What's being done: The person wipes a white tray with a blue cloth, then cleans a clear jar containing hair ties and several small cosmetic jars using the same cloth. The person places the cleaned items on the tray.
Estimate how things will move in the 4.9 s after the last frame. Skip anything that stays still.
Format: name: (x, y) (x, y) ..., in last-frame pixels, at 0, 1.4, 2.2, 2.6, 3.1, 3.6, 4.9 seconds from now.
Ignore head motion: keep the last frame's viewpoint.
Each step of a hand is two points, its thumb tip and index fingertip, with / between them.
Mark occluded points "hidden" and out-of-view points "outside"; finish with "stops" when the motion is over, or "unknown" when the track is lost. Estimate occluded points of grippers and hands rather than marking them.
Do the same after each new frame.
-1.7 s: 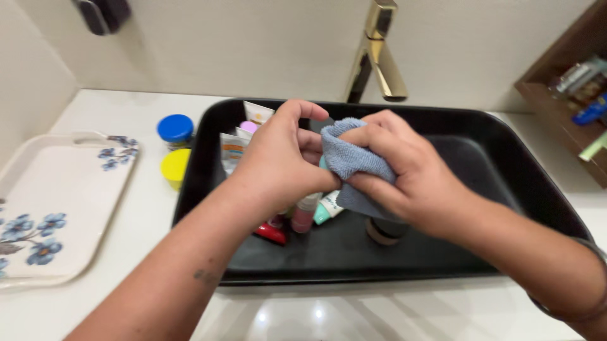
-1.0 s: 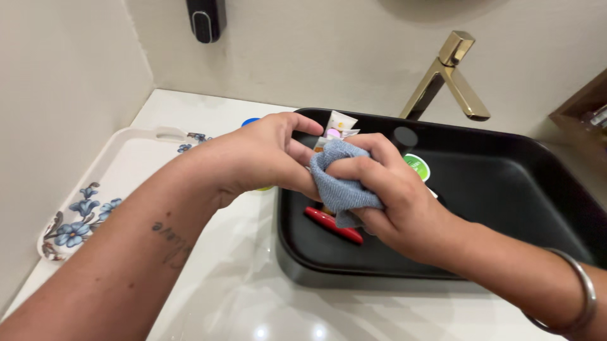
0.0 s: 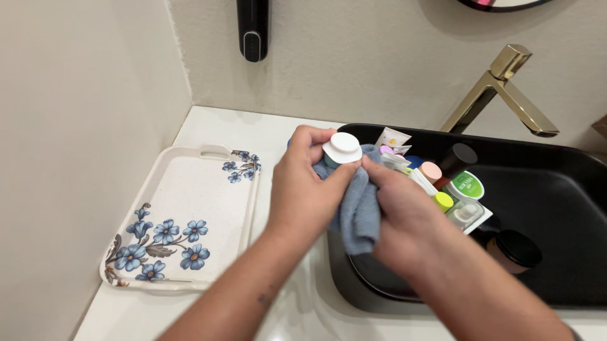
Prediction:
blue cloth: (358, 204) (345, 191) (346, 190) (345, 191) (333, 194) (350, 224) (499, 186)
small teal jar with white lid: (341, 152) hidden (322, 182) (325, 151) (324, 161) (324, 169) hidden
green gel jar with white-rimmed lid: (464, 189) (464, 189) (464, 189) (464, 189) (464, 189) (464, 189) (482, 183)
left hand: (362, 159)/(337, 135) (328, 187)/(319, 147) (331, 184)/(332, 145) (340, 142)/(324, 149) (336, 155)/(339, 171) (331, 177)/(318, 160) (384, 159)/(378, 149)
right hand: (365, 157)/(340, 162) (339, 177)/(333, 155) (340, 158)/(326, 165) (361, 177)/(360, 153) (347, 169)/(356, 148) (363, 189)/(352, 189) (474, 192)/(499, 172)

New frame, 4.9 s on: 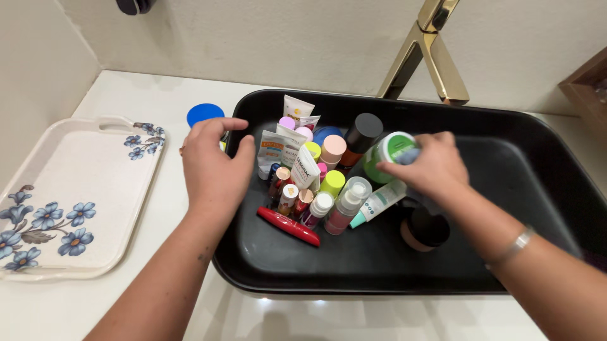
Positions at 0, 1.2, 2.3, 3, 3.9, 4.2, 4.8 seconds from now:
blue cloth: (410, 159) (54, 257) (59, 270) (162, 224) (189, 201) (182, 209) (178, 225)
green gel jar with white-rimmed lid: (389, 157) (105, 246) (89, 232) (112, 202) (109, 184) (89, 199) (116, 190)
left hand: (249, 139)/(241, 127) (90, 180)/(153, 186) (86, 186)/(138, 190) (63, 179)/(115, 175) (120, 190)/(137, 168) (88, 203)/(152, 171) (124, 198)/(130, 156)
right hand: (380, 168)/(415, 143) (11, 233)/(8, 202) (46, 242)/(42, 213) (183, 178)/(165, 180) (185, 144)/(174, 151) (182, 153)/(169, 159) (192, 165)/(175, 164)

